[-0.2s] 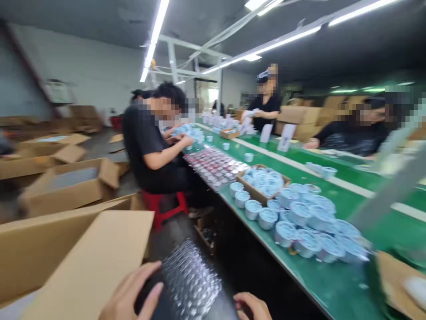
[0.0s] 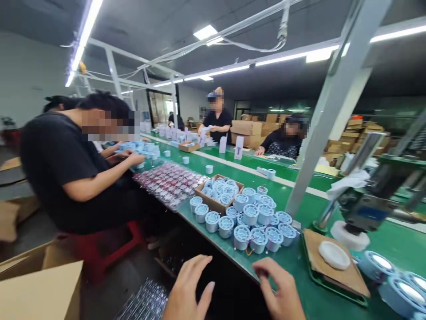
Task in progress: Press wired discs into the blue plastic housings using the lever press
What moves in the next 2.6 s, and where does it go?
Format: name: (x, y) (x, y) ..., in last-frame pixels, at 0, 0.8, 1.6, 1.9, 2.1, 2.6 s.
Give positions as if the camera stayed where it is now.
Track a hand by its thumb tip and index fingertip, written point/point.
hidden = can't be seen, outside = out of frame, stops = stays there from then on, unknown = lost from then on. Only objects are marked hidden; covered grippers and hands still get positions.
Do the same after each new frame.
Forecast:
left hand: (208, 285)/(212, 264) (250, 219)/(250, 200) unknown
right hand: (259, 276)/(248, 274) (253, 197)/(254, 190) unknown

